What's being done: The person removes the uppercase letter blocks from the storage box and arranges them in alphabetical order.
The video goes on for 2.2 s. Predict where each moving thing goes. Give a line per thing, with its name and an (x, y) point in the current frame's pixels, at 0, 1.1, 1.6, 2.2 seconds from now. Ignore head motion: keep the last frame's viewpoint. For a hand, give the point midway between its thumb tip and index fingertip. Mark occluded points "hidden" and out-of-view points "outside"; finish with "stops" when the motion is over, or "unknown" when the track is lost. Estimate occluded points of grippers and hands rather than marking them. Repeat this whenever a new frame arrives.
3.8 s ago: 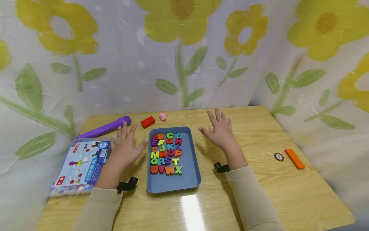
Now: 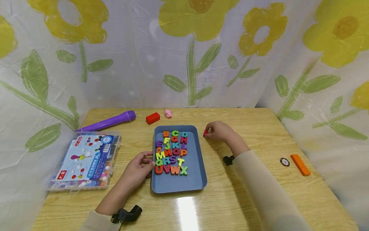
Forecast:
right hand: (201, 134) (162, 131) stops

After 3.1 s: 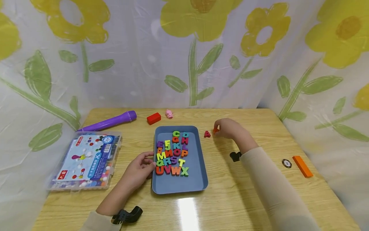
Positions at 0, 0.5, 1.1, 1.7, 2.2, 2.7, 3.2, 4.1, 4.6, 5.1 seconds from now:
green letter C block: (176, 134) (176, 134) (176, 134) hidden hidden (175, 134) (177, 128) (222, 133) stops
right hand: (210, 133) (208, 134) (179, 126) (171, 134) (172, 135) (172, 136) (173, 129) (216, 132) (212, 127) (185, 131)

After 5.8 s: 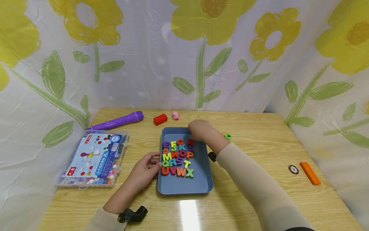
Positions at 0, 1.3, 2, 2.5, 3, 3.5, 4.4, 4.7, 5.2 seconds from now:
teal letter D block: hidden (190, 135) (237, 133) (235, 137) stops
purple letter E block: (166, 145) (166, 145) (166, 145) (166, 145) (166, 145) (166, 145) (166, 142) (167, 137) (210, 134)
right hand: (188, 136) (188, 137) (231, 134) (229, 139) (220, 129) (170, 134) (162, 144) (165, 138) (205, 135)

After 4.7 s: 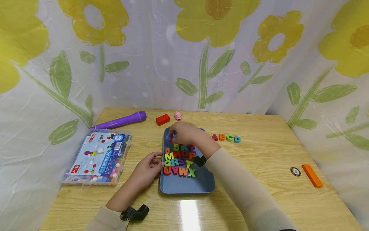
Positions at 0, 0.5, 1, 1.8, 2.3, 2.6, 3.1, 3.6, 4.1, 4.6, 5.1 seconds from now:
purple letter E block: (170, 137) (212, 135) (214, 143) stops
yellow letter F block: (176, 146) (176, 146) (176, 146) (176, 146) (176, 146) (174, 143) (174, 143) (202, 130) (223, 144) stops
right hand: (168, 138) (208, 136) (213, 144) (208, 134) (173, 139) (170, 141) (171, 141) (200, 130) (220, 143) (220, 144) (198, 133)

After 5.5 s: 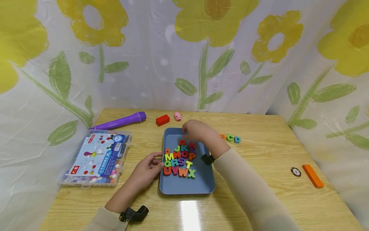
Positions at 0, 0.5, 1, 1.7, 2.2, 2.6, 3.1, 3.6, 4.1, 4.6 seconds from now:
red-orange letter G block: (182, 142) (181, 142) (181, 142) (181, 139) (200, 131) (230, 138) (230, 145) stops
right hand: (180, 137) (179, 142) (177, 142) (178, 142) (195, 134) (224, 140) (226, 147) (218, 138) (187, 137) (190, 145)

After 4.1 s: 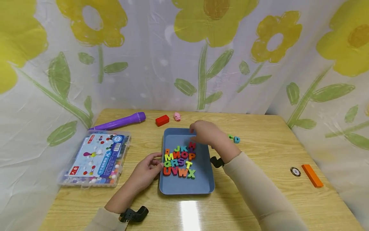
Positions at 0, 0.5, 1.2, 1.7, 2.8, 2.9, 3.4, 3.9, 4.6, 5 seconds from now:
crimson letter H block: (192, 145) (191, 145) (193, 137) (233, 137) hidden hidden (238, 147) (238, 147) (238, 147) hidden
orange letter I block: (167, 151) (167, 151) (167, 151) (167, 151) (167, 151) (167, 151) (167, 151) (169, 150) (168, 147) (198, 134)
right hand: (187, 137) (189, 145) (191, 138) (229, 139) (222, 139) (209, 136) (166, 147) (165, 145) (165, 147) (193, 137)

